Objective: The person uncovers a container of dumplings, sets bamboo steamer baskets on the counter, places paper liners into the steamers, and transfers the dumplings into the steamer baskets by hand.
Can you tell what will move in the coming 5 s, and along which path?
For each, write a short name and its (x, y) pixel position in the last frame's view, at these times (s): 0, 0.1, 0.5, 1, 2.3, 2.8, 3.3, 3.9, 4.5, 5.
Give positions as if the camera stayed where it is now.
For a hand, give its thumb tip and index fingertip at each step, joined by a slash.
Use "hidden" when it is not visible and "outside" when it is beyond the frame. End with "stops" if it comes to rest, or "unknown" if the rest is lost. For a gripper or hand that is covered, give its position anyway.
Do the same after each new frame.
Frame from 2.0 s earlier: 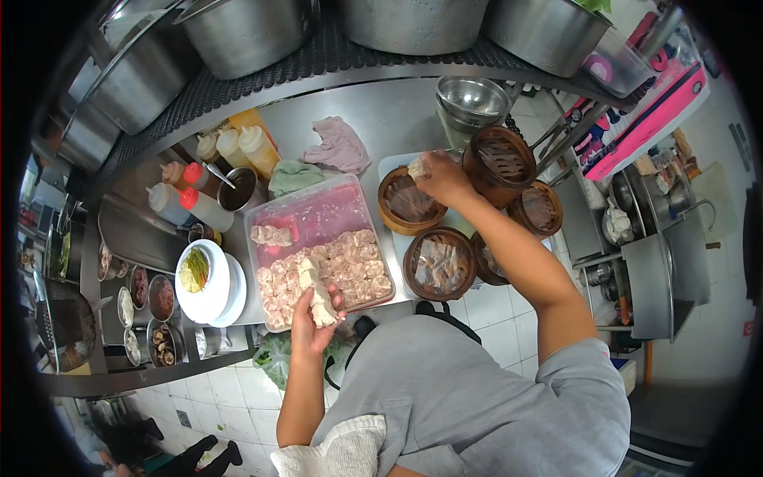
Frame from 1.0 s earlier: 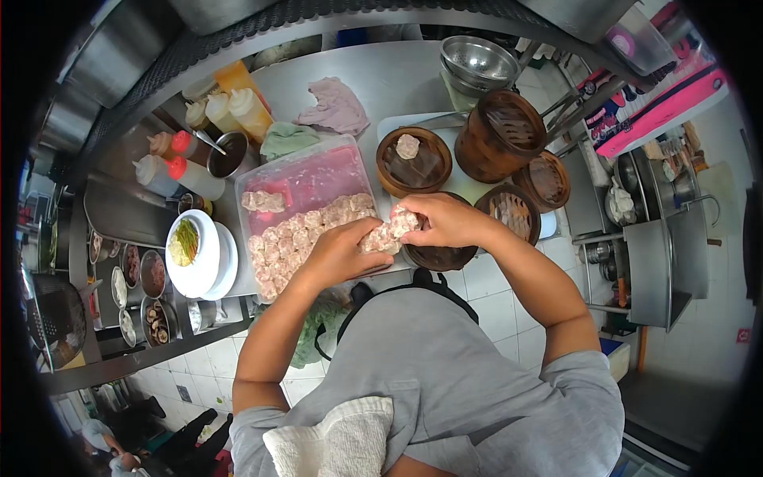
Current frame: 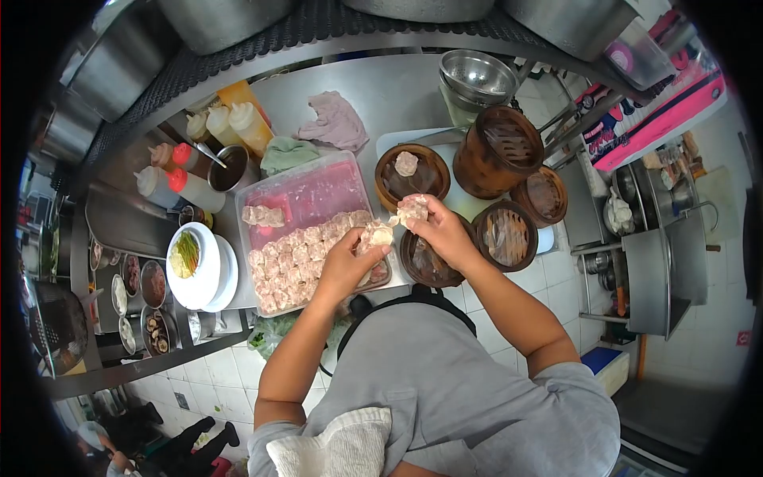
raw pork dumpling: (412, 209) (412, 212) (397, 228) (362, 239) (369, 249) (430, 169) stops
raw pork dumpling: hidden hidden hidden hidden hidden hidden hidden (350, 264) (340, 262) (361, 244)
left hand: (385, 245)/(380, 236) (385, 247)/(378, 234) (377, 260)/(368, 223) (354, 260)/(342, 232) (357, 259)/(356, 252) (355, 258)/(358, 244) (343, 271)/(338, 250) (343, 278)/(339, 252) (334, 270)/(330, 242) (351, 278)/(340, 249)
right hand: (405, 220)/(403, 201) (408, 222)/(403, 202) (394, 240)/(386, 220) (363, 247)/(360, 225) (376, 256)/(364, 237) (430, 175)/(433, 153) (377, 247)/(372, 234) (361, 257)/(362, 253) (350, 272)/(325, 243) (356, 267)/(355, 239)

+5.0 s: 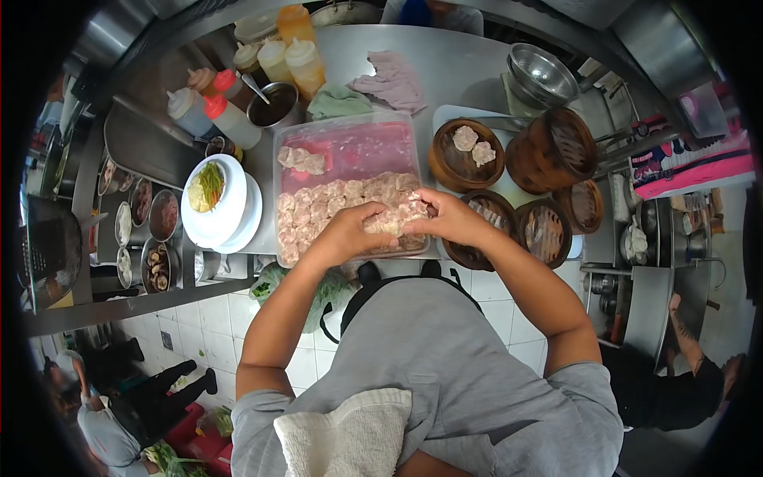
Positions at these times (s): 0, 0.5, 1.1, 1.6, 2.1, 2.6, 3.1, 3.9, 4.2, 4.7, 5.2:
raw pork dumpling: (411, 207) (420, 213) (427, 198) (395, 219) (407, 223) (428, 215) (486, 158) (470, 165) stops
raw pork dumpling: hidden hidden hidden hidden hidden hidden hidden (377, 226) (391, 228) (409, 229) (418, 234)
raw pork dumpling: hidden hidden hidden hidden hidden hidden hidden (363, 228) (370, 227) (385, 228) (390, 234)
left hand: (395, 241)/(386, 209) (402, 245)/(398, 218) (384, 220)/(374, 187) (380, 204)/(403, 193) (390, 201)/(416, 197) (406, 184)/(435, 196) (396, 181)/(419, 188) (366, 241)/(367, 213) (378, 224)/(378, 216) (392, 236)/(389, 213) (390, 235)/(398, 216)
right hand: (404, 230)/(405, 202) (415, 232)/(410, 211) (420, 208)/(419, 189) (430, 210)/(423, 173) (423, 230)/(423, 204) (441, 232)/(444, 196) (486, 168)/(495, 144) (388, 241)/(385, 210) (393, 245)/(386, 210) (407, 238)/(402, 221) (422, 239)/(410, 228)

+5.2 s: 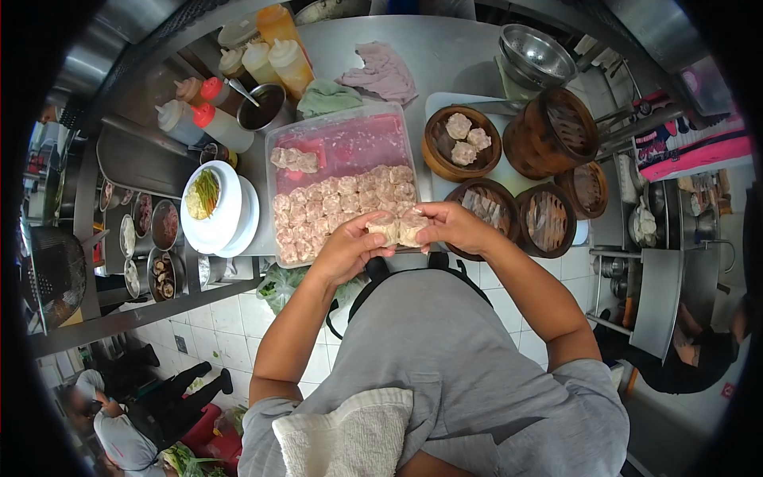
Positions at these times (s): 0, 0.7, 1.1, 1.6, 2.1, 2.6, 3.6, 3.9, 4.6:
raw pork dumpling: (411, 229) (451, 128) (443, 136) stops
raw pork dumpling: (383, 230) (375, 224) (362, 231) (424, 221) (507, 196) (473, 202) stops
raw pork dumpling: (308, 162) (308, 162) (308, 162) (308, 162) (308, 162) (308, 162) (316, 153) (390, 164) (502, 180)
raw pork dumpling: (293, 159) (293, 159) (293, 159) (293, 159) (293, 159) (293, 159) (303, 154) (371, 162) (437, 182)
raw pork dumpling: (279, 156) (279, 156) (279, 156) (279, 156) (279, 156) (279, 156) (291, 155) (353, 162) (429, 202)
left hand: (382, 231)/(390, 211) (384, 235)/(376, 210) (367, 244)/(360, 215) (417, 236)/(422, 202) (409, 227)/(411, 203) (344, 233)/(341, 216) (295, 168)/(298, 138) (359, 180)/(362, 142) (443, 186)/(438, 176)
right hand: (414, 234)/(403, 223) (450, 136)/(458, 111) (444, 144)/(448, 125) (420, 237)/(427, 199) (506, 206)/(518, 177) (475, 215)/(482, 181) (312, 165)/(314, 136) (383, 182)/(384, 150) (493, 189)/(507, 169)

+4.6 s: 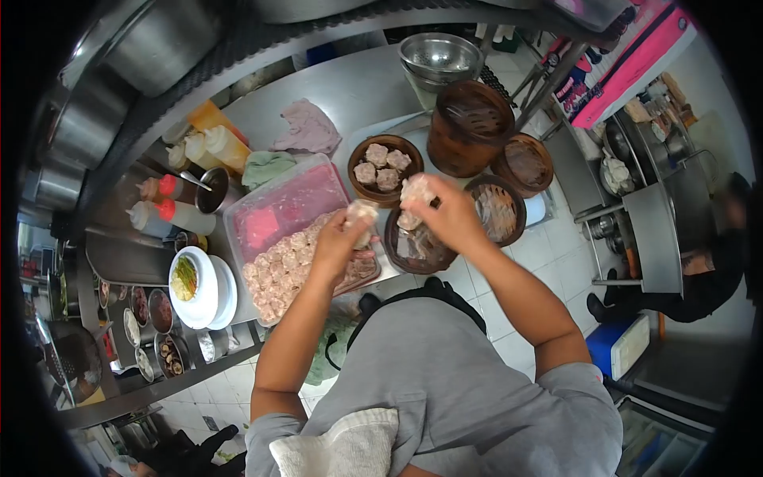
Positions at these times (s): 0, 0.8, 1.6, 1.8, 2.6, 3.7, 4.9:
raw pork dumpling: (417, 192) (436, 221) stops
raw pork dumpling: (362, 215) (391, 249) (415, 262) (421, 259) (435, 244) hidden hidden
raw pork dumpling: (359, 235) (374, 256) (392, 265) (395, 266) (414, 246) hidden hidden
left hand: (366, 217)/(365, 209) (385, 265)/(374, 234) (399, 283)/(399, 250) (396, 282)/(401, 254) (413, 258)/(412, 230) (285, 312)/(256, 293) (339, 294)/(319, 258)
right hand: (410, 204)/(418, 180) (432, 244)/(426, 209) (415, 274)/(412, 253) (423, 268)/(412, 255) (435, 253)/(441, 229) (315, 244)/(309, 220) (289, 229)/(323, 210)

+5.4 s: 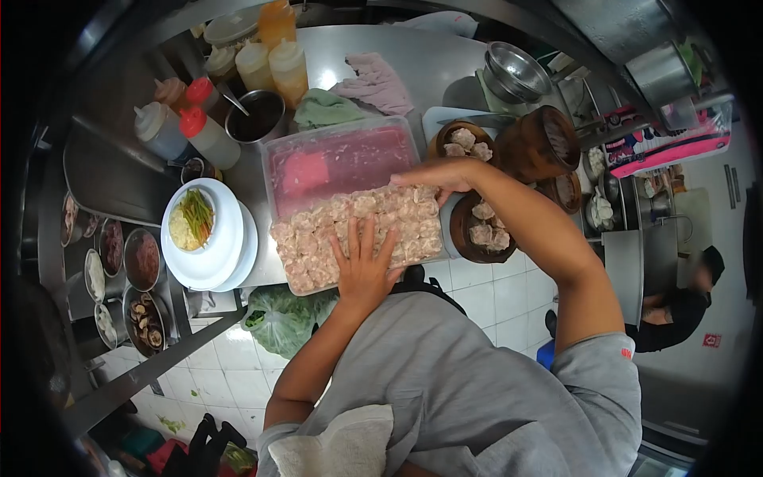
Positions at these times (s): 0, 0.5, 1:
left hand: (400, 268)/(394, 226) (400, 271)/(395, 226) (376, 281)/(342, 221)
right hand: (392, 173)/(399, 188) (415, 204)/(402, 192) (412, 212)/(395, 198)

